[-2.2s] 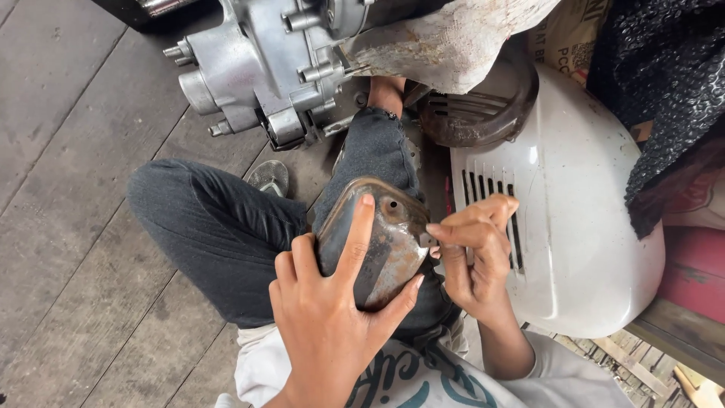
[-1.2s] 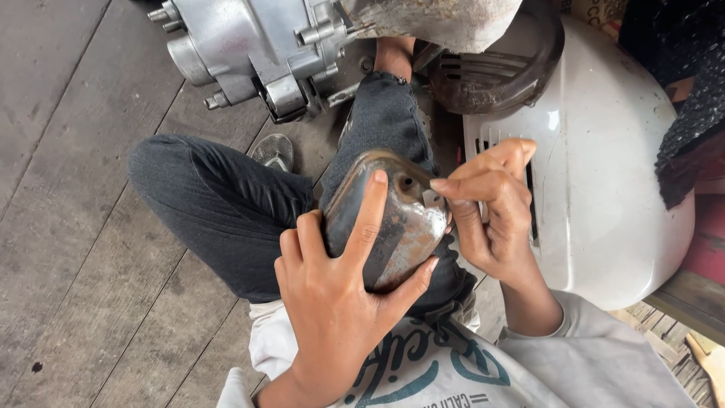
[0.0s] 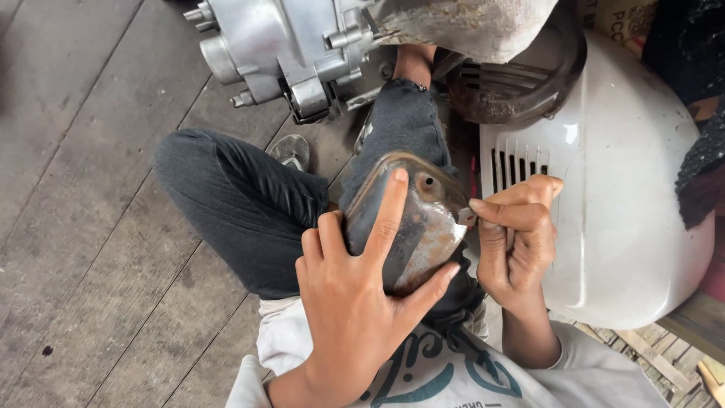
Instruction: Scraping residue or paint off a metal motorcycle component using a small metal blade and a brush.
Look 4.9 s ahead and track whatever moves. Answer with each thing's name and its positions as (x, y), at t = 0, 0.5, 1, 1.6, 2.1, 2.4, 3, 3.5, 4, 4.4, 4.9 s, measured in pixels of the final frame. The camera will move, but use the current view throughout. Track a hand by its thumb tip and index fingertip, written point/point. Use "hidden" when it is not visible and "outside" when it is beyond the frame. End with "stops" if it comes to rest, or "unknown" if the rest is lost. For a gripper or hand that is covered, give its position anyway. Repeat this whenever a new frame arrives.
rusty metal cover: (406, 224) (398, 252) (397, 228) (402, 223) (406, 213) (402, 212) (398, 210) (405, 217) (400, 215) (400, 217) (402, 221)
small metal blade: (468, 215) (467, 205) (442, 189) (449, 171) (450, 157) (449, 159) (444, 174) (438, 154) (442, 170) (439, 178) (439, 158)
left hand: (456, 263)/(399, 179) (347, 242)/(346, 196) (390, 253)/(334, 186) (445, 294)/(375, 169) (451, 283)/(389, 150) (446, 278)/(386, 149) (446, 269)/(383, 147) (450, 273)/(383, 151) (445, 275)/(383, 149) (438, 276)/(380, 152) (438, 281)/(384, 154)
right hand: (482, 206)/(479, 214) (483, 206)/(484, 204) (451, 184)/(444, 184) (454, 178)/(462, 165) (457, 159)/(465, 162) (459, 160)/(463, 164) (453, 171)/(455, 177) (449, 156)/(448, 160) (454, 173)/(453, 177) (449, 181)/(447, 184) (451, 159)/(454, 165)

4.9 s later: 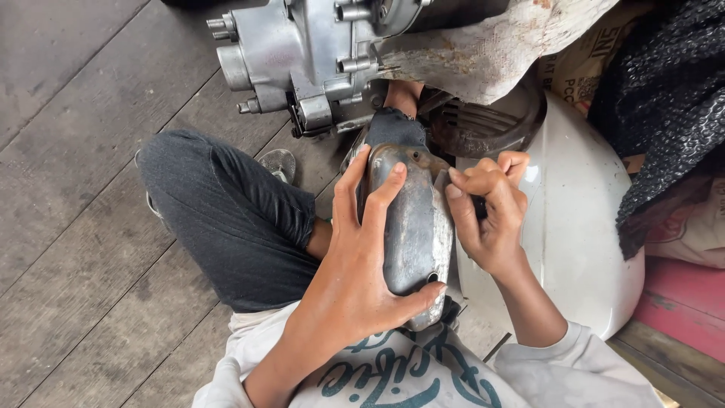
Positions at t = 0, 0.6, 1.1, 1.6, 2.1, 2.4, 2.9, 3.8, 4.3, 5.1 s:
small metal blade: (442, 181) (444, 184) (441, 180) (446, 187) (442, 166) (439, 172) (439, 175) (438, 166) (436, 190) (440, 191)
right hand: (451, 184)/(455, 189) (452, 188)/(453, 191) (451, 183)/(452, 190) (457, 193)/(456, 201) (452, 171)/(453, 175) (451, 176)/(451, 179) (449, 180)/(450, 189) (449, 169)/(451, 177) (448, 195)/(447, 199) (449, 193)/(452, 202)

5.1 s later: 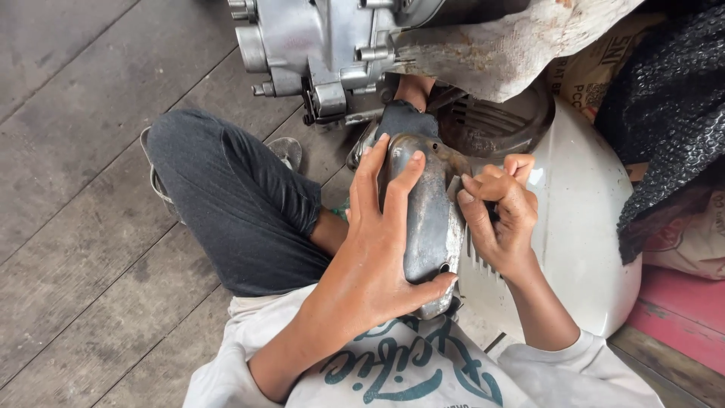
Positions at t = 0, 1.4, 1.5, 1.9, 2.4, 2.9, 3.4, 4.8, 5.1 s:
small metal blade: (454, 187) (449, 180) (447, 189) (448, 183) (454, 185) (450, 182) (453, 203) (450, 192) (447, 206)
left hand: (449, 282)/(419, 157) (481, 329)/(429, 218) (471, 311)/(410, 210) (458, 299)/(407, 197) stops
right hand: (462, 190)/(466, 198) (456, 188)/(459, 188) (456, 195)/(460, 196) (457, 190)/(459, 190) (464, 189)/(468, 198) (460, 188)/(461, 194) (462, 206)/(465, 214) (458, 196)/(458, 203) (456, 211)/(457, 219)

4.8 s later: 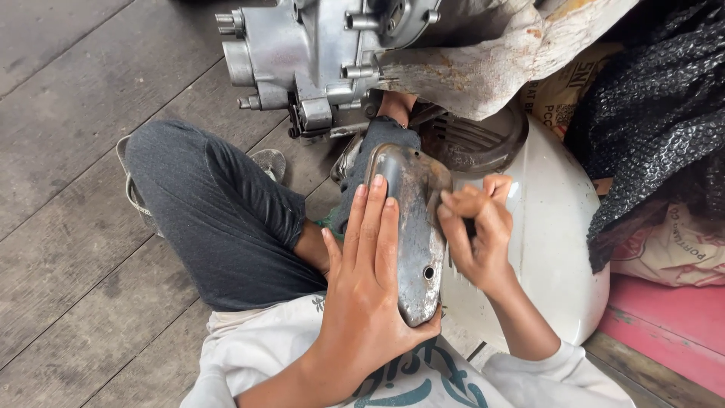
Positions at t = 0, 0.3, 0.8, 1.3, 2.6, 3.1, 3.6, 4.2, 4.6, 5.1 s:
small metal blade: (435, 201) (432, 215) (433, 196) (436, 211) (435, 212) (436, 196) (432, 203) (431, 209) (429, 196) (430, 209)
right hand: (442, 205)/(443, 212) (441, 219)/(442, 227) (444, 199)/(444, 209) (445, 216)/(446, 220) (442, 216)/(443, 219) (445, 201)/(448, 211) (441, 207)/(440, 213) (440, 212)/(438, 215) (438, 200)/(440, 205) (439, 214)/(440, 219)

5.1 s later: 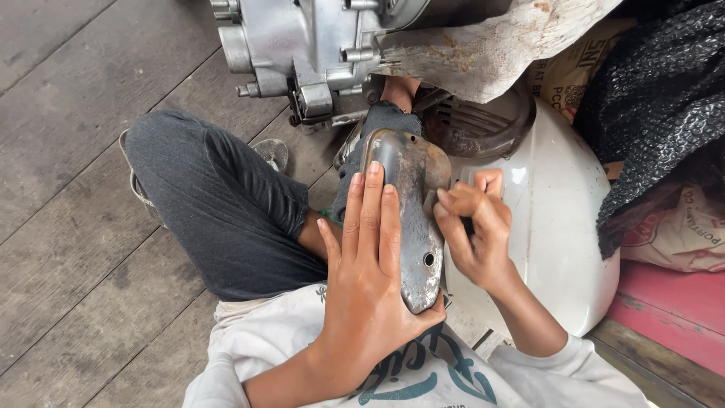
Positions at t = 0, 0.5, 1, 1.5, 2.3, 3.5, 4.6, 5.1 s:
small metal blade: (431, 201) (430, 198) (433, 194) (435, 204) (435, 191) (437, 214) (442, 200) (443, 212)
right hand: (439, 205)/(440, 211) (437, 201)/(435, 208) (441, 199)/(439, 202) (444, 205)/(443, 214) (443, 194)/(444, 200) (446, 216)/(448, 223) (451, 201)/(451, 208) (452, 214)/(453, 222)

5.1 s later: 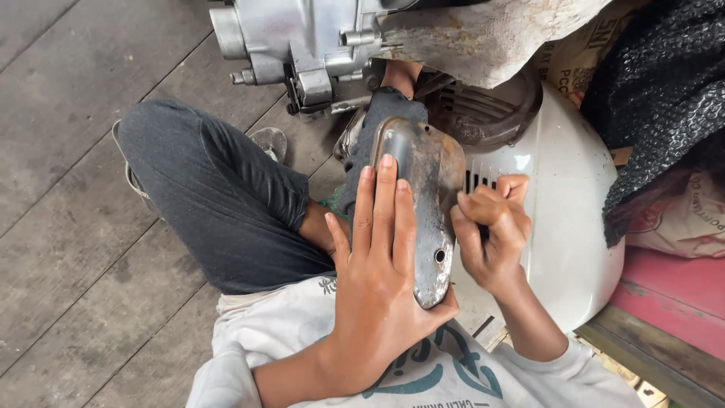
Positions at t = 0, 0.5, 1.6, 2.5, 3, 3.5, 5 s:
rusty metal cover: (417, 207) (417, 209) (417, 208) (418, 202) (418, 204) (416, 203) (449, 346)
small metal blade: (450, 203) (443, 195) (446, 209) (449, 201) (446, 201) (443, 190) (569, 294)
left hand: (452, 291)/(405, 183) (455, 294)/(404, 183) (455, 294)/(406, 185) (458, 290)/(408, 178) (456, 294)/(408, 183) (451, 285)/(404, 180) (467, 396)/(434, 331)
right hand: (459, 205)/(461, 214) (449, 202)/(452, 206) (453, 210)/(459, 221) (457, 205)/(461, 212) (451, 209)/(455, 214) (450, 192)/(453, 200) (568, 301)/(578, 306)

